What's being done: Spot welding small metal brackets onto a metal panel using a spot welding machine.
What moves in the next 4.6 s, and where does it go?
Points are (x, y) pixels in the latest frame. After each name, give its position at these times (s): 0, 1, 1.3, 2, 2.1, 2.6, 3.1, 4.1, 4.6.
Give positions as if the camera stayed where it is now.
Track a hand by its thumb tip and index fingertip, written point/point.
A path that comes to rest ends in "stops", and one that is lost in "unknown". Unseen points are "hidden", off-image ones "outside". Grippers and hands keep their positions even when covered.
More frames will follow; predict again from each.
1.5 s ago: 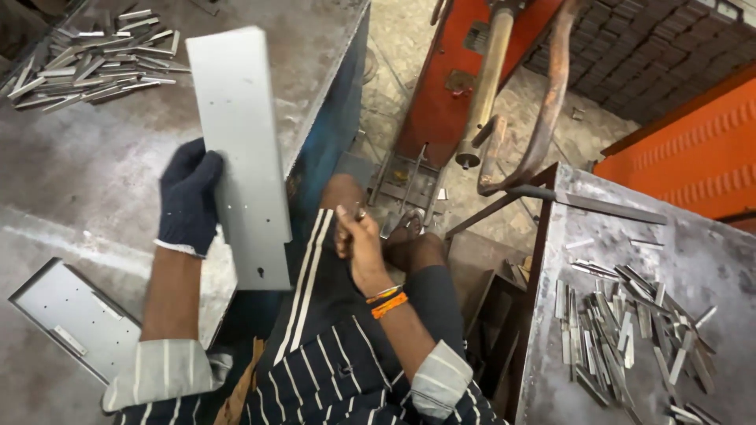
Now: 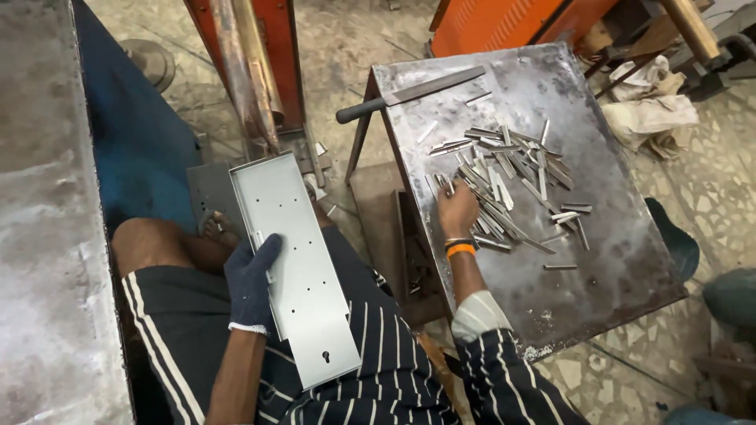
grey metal panel: (295, 269) (282, 243) (286, 253) (277, 261) (273, 260) (257, 233) (260, 225) (267, 230) (271, 219)
flat metal spacer bar: (448, 185) (353, 216) (301, 233) (320, 241) (316, 237) (311, 210) (309, 195) (315, 197) (323, 192)
small metal bracket: (435, 185) (298, 252) (284, 253) (296, 219) (295, 216) (291, 180) (288, 171) (296, 172) (304, 169)
left hand: (274, 242)/(275, 235) (282, 248)/(276, 236) (279, 251)/(271, 237) (263, 248)/(260, 233) (260, 246)/(257, 229) (264, 239)/(242, 200) (258, 222)/(244, 186) (263, 222)/(247, 187) (269, 214)/(251, 178)
right hand: (440, 189)/(448, 189) (300, 261)/(306, 243) (300, 238)/(302, 228) (307, 234)/(319, 209) (304, 234)/(309, 214) (294, 199)/(299, 174) (289, 183)/(292, 162) (296, 184)/(305, 167) (303, 180)/(314, 162)

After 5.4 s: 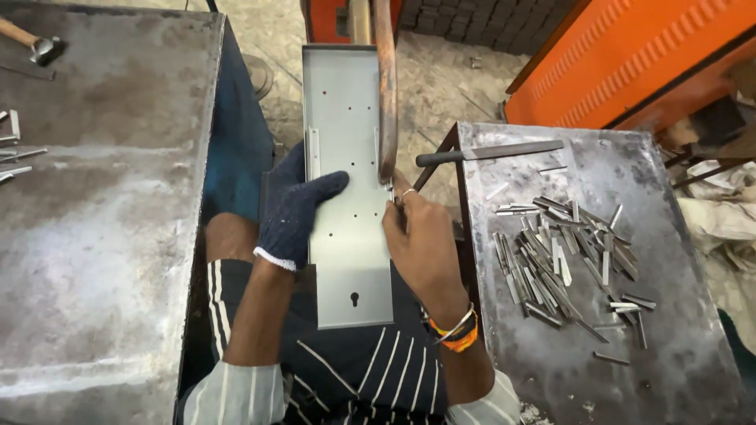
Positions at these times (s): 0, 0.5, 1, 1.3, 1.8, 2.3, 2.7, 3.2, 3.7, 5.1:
grey metal panel: (348, 187) (345, 223) (326, 237) (296, 258) (220, 270) outside outside outside outside hidden
grey metal panel: hidden hidden hidden hidden (28, 351) (28, 351) (25, 354) (69, 343) (66, 287) (382, 298)
flat metal spacer bar: (399, 213) (393, 237) (387, 261) (350, 246) (327, 256) (302, 305) (287, 316) (280, 322) (280, 317) (514, 242)
small metal bracket: (379, 153) (380, 204) (360, 208) (330, 221) hidden hidden hidden hidden hidden hidden
left hand: (342, 179)/(335, 149) (340, 203)/(334, 169) (319, 231)/(310, 204) (294, 250)/(283, 227) (206, 259)/(197, 251) outside (95, 370)/(10, 377) (161, 322)/(95, 311) (157, 259)/(84, 244) (336, 260)/(340, 257)
right hand: (390, 207)/(389, 164) (387, 239)/(394, 223) (362, 256)/(375, 235) (325, 242)/(355, 253) (325, 261)/(321, 263) (298, 304)/(299, 309) (284, 315)/(285, 319) (277, 323)/(278, 325) (277, 316)/(278, 320) (502, 244)/(520, 245)

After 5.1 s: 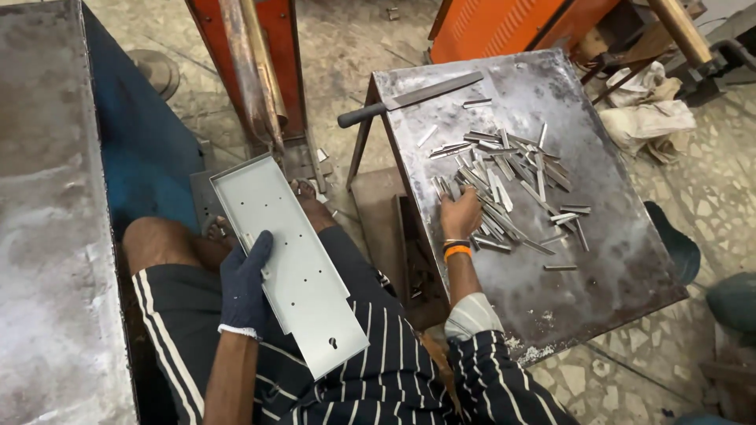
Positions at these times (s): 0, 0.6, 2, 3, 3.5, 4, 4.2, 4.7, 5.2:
grey metal panel: (289, 262) (281, 264) (257, 264) (242, 243) (237, 215) (234, 219) (238, 215) (218, 173) (223, 169)
flat metal spacer bar: (454, 189) (454, 198) (326, 239) (322, 225) (310, 191) stops
small metal bracket: (439, 188) (443, 191) (295, 223) (295, 196) (288, 166) (287, 171) (290, 163) (279, 148) (268, 160)
left hand: (265, 239)/(272, 236) (259, 239)/(266, 236) (270, 251)/(268, 238) (267, 241)/(249, 210) (254, 207)/(240, 176) (252, 209)/(239, 179) (252, 204)/(235, 170) (232, 157)/(221, 126) (229, 147)/(223, 120)
right hand: (443, 194)/(460, 191) (445, 199)/(460, 196) (306, 238)/(320, 218) (306, 215)/(309, 188) (293, 184)/(298, 168) (291, 186)/(300, 182) (294, 181)/(303, 164) (300, 193)/(297, 149) (299, 188)/(295, 150)

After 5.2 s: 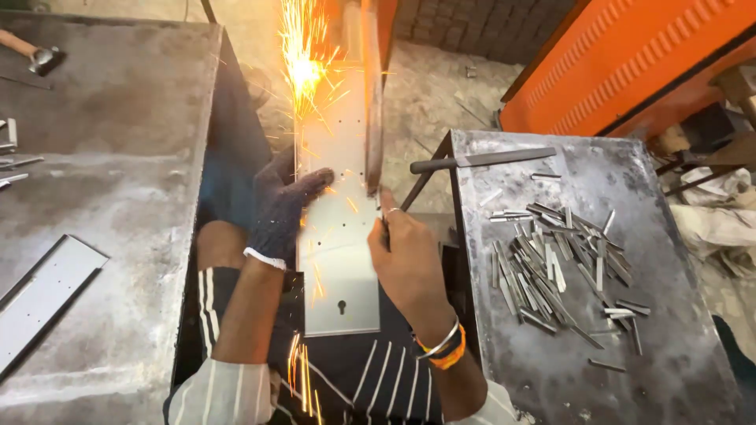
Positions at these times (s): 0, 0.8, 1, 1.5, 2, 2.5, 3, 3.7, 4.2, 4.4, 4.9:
grey metal panel: (338, 198) (301, 236) (259, 256) (152, 355) outside stops
grey metal panel: (41, 301) (41, 301) (41, 301) (41, 301) (41, 301) (41, 301) (13, 323) (161, 303) (105, 213) (136, 233) (275, 260)
flat metal spacer bar: (385, 227) (364, 246) (321, 267) (230, 313) (224, 341) (209, 334) (207, 331) (210, 325) (248, 270) (264, 255) (339, 241)
small metal bracket: (359, 191) (341, 205) (296, 210) hidden hidden hidden hidden hidden hidden hidden hidden
left hand: (327, 173)/(325, 148) (301, 237)/(286, 199) (268, 250)/(247, 224) (151, 348)/(136, 346) outside (121, 320)/(65, 313) (132, 316)/(39, 313) (190, 289)/(185, 279) (94, 220)/(85, 221) (102, 229)/(118, 221) (230, 244)/(286, 226)
right hand: (379, 221)/(382, 186) (337, 242)/(357, 238) (303, 232)/(322, 237) (233, 314)/(233, 315) (226, 339)/(227, 341) (213, 333)/(212, 336) (209, 329)/(207, 332) (215, 323)/(213, 326) (251, 271)/(247, 270) (268, 256)/(265, 255) (337, 244)/(337, 239)

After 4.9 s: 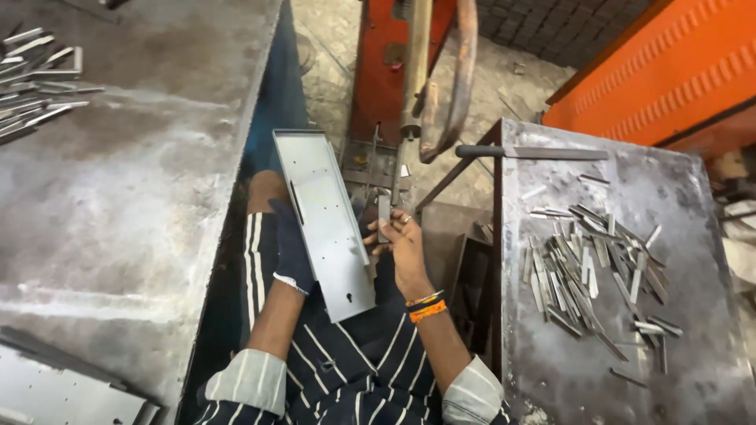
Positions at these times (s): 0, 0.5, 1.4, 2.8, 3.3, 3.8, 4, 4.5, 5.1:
grey metal panel: (324, 224) (363, 242) (372, 239) (367, 235) (389, 224) (417, 219) (417, 220) (421, 205) (418, 171)
flat metal spacer bar: (384, 218) (476, 229) (425, 222) (398, 230) (438, 231) (460, 203) (460, 201) (468, 202) (457, 206)
small metal bracket: hidden hidden (406, 208) (390, 209) (425, 194) (453, 172) (450, 176) (457, 166) (455, 148)
left hand: (283, 201)/(337, 194) (344, 219)/(359, 223) (350, 221)/(358, 220) (364, 230)/(365, 225) (385, 225)/(385, 209) (409, 198)/(409, 183) (411, 198)/(413, 183) (418, 183)/(420, 172) (415, 139)/(415, 126)
right hand: (382, 220)/(382, 216) (465, 219)/(460, 230) (415, 221)/(429, 218) (391, 224)/(401, 222) (428, 216)/(440, 187) (452, 190)/(457, 168) (452, 189)/(456, 170) (456, 188)/(465, 168) (451, 200)/(462, 162)

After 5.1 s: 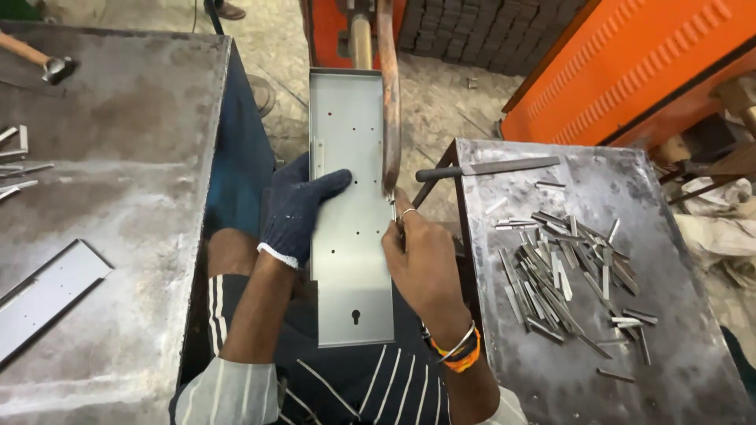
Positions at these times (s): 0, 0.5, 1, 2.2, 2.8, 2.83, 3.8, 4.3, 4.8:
grey metal panel: (352, 207) (358, 226) (292, 254) outside outside outside hidden hidden hidden
grey metal panel: (43, 297) (43, 297) (43, 297) (43, 297) outside outside (276, 305) (425, 279) (417, 281)
flat metal spacer bar: (399, 231) (398, 232) (337, 244) (182, 388) (171, 380) (171, 377) (498, 254) (492, 248) (512, 244)
small metal bracket: (386, 177) (351, 195) (318, 211) hidden hidden hidden hidden hidden hidden
left hand: (346, 175)/(346, 162) (350, 201)/(350, 182) (282, 251)/(278, 231) (84, 393)/(17, 396) (181, 304)/(130, 297) (187, 305)/(138, 299) unknown
right hand: (392, 226)/(397, 189) (395, 248)/(401, 201) (316, 238)/(342, 246) (184, 386)/(182, 384) (178, 378)/(177, 376) (178, 376)/(177, 374) (480, 249)/(492, 254) (491, 255)/(498, 241) (501, 241)/(510, 246)

